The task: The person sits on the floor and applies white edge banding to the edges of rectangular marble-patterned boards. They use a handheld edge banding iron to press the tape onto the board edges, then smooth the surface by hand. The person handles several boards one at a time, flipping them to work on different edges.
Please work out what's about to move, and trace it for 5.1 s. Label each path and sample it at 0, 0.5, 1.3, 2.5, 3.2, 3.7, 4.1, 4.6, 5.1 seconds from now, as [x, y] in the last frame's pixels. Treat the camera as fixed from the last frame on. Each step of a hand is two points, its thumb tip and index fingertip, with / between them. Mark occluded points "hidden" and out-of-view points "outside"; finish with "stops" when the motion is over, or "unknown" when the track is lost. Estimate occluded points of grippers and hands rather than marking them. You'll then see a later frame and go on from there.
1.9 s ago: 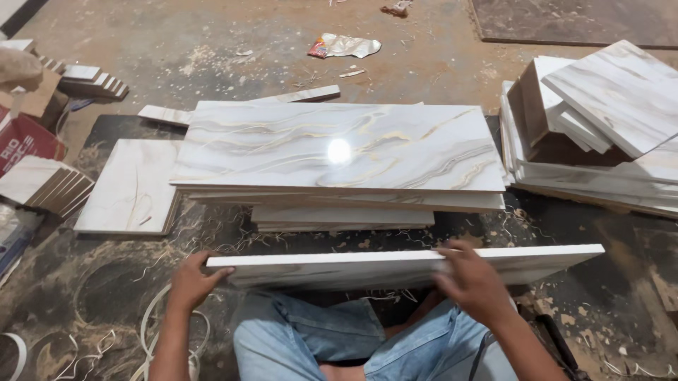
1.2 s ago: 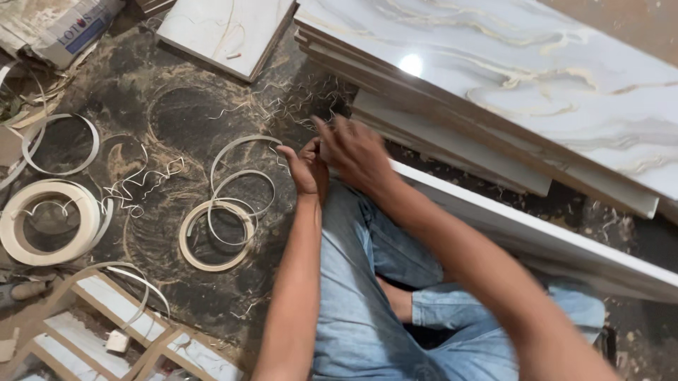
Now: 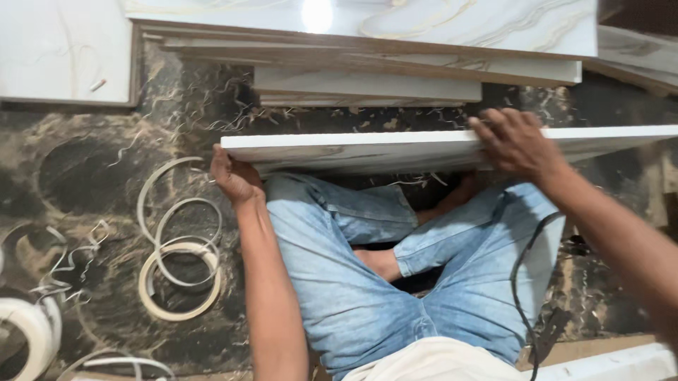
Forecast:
long marble-patterned board: [445, 150] [463, 145] [473, 163] [469, 175] [445, 166] [434, 163] [440, 160] [446, 164] [452, 165]
left hand: [208, 145]/[226, 137] [168, 177]/[195, 125] [365, 171]/[358, 152] [448, 189]/[434, 171] [457, 173]/[443, 160] [458, 166]/[444, 154] [451, 166]/[439, 151] [413, 164]/[416, 116] [235, 174]/[208, 133]
right hand: [471, 150]/[465, 117] [189, 166]/[145, 120] [430, 140]/[440, 143] [519, 179]/[530, 133] [570, 165]/[579, 126] [585, 163]/[606, 114] [540, 160]/[557, 127] [609, 163]/[644, 135] [480, 180]/[483, 138]

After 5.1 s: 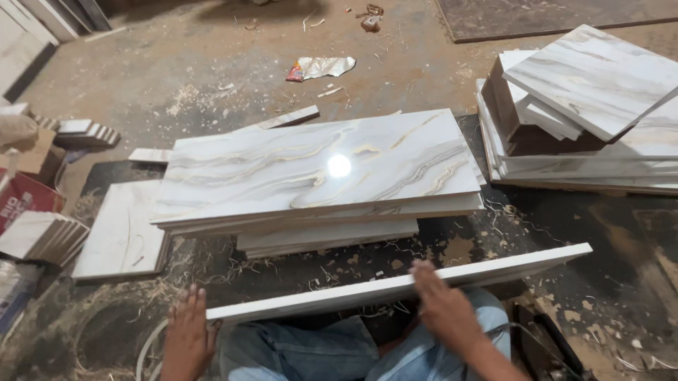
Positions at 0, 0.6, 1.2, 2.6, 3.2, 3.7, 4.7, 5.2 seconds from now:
long marble-patterned board: [397, 291] [390, 290] [450, 232] [351, 361] [385, 363] outside outside outside
flat dark metal scraper blade: hidden hidden hidden hidden hidden outside outside [507, 278]
left hand: [220, 320]/[201, 290] [327, 303]/[321, 287] [387, 263]/[380, 247] outside [329, 288]/[319, 278] [353, 311]/[340, 314] [361, 313]/[349, 316] [363, 308]/[352, 302]
right hand: [430, 302]/[416, 265] [553, 293]/[541, 281] [402, 281]/[398, 280] outside outside outside [627, 333]/[617, 327] [471, 319]/[473, 319]

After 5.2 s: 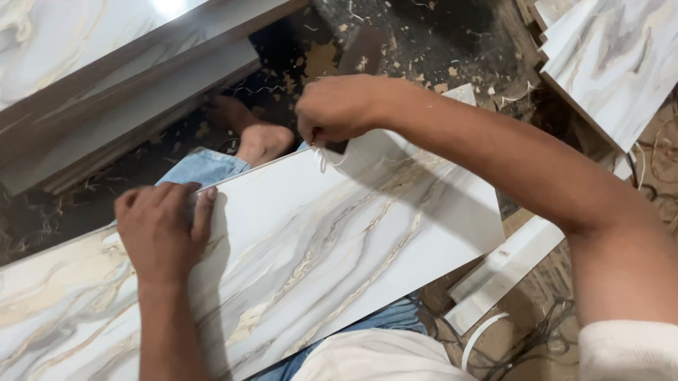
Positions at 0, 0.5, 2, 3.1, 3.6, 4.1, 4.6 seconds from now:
long marble-patterned board: [249, 270] hidden hidden [248, 272] [229, 308] [230, 249] [284, 223]
flat dark metal scraper blade: [355, 74] hidden [499, 79] [287, 120] outside [403, 162] [483, 263]
right hand: [331, 139]/[334, 137] [289, 153]/[285, 149] [490, 58]/[485, 55] [242, 174]/[240, 170] outside [370, 115]/[372, 109] [501, 227]/[499, 231]

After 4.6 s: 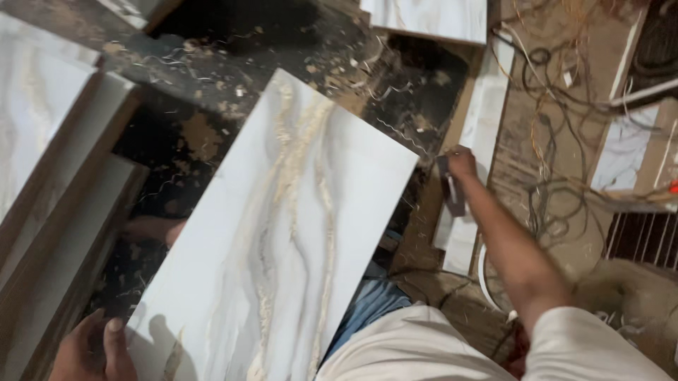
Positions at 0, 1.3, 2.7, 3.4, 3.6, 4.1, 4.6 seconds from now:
long marble-patterned board: [260, 265] [246, 280] outside outside outside outside outside
small sandpaper piece: hidden hidden [259, 148] [248, 174] [245, 182] [236, 204] hidden
left hand: [116, 319]/[100, 321] [123, 338]/[114, 356] outside outside outside outside outside
right hand: [446, 149]/[448, 153] [474, 199]/[478, 186] [270, 169]/[240, 142] [242, 201]/[198, 203] outside [244, 224]/[181, 223] outside

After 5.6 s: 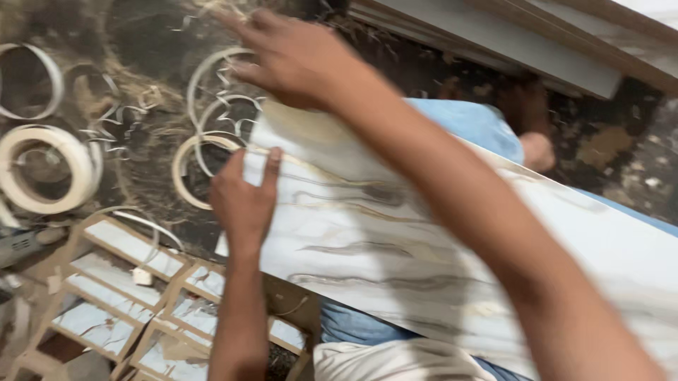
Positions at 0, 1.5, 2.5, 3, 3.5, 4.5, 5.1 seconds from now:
long marble-patterned board: [434, 249] [467, 257] [507, 268] [412, 224] [460, 247] [448, 256] [474, 258]
left hand: [282, 149]/[254, 156] [391, 129]/[367, 135] unknown
right hand: [244, 81]/[231, 11] outside outside outside [670, 254]/outside [247, 62]/outside [361, 96]/[368, 33]

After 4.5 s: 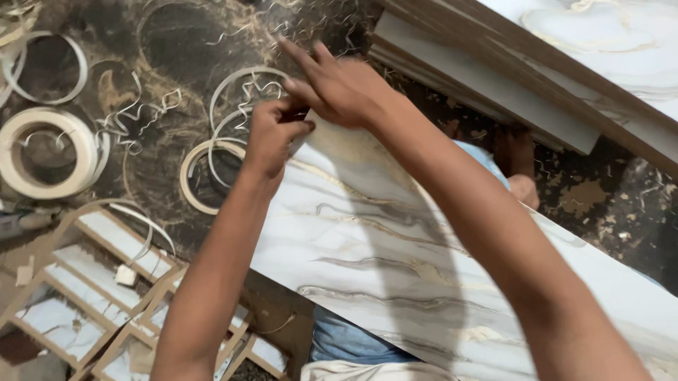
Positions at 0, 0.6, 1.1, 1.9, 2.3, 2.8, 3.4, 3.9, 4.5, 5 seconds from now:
long marble-patterned board: [450, 280] [473, 284] [490, 276] outside outside outside outside outside hidden hidden
small sandpaper piece: hidden [420, 122] [512, 297] outside outside outside outside outside outside [506, 366]
left hand: [313, 127]/[319, 104] [317, 106]/[319, 87] [315, 79]/[305, 77] [565, 303]/[545, 278] outside outside outside outside outside [513, 370]/[523, 371]
right hand: [294, 87]/[289, 32] [392, 128]/[403, 79] outside outside outside outside outside outside outside outside

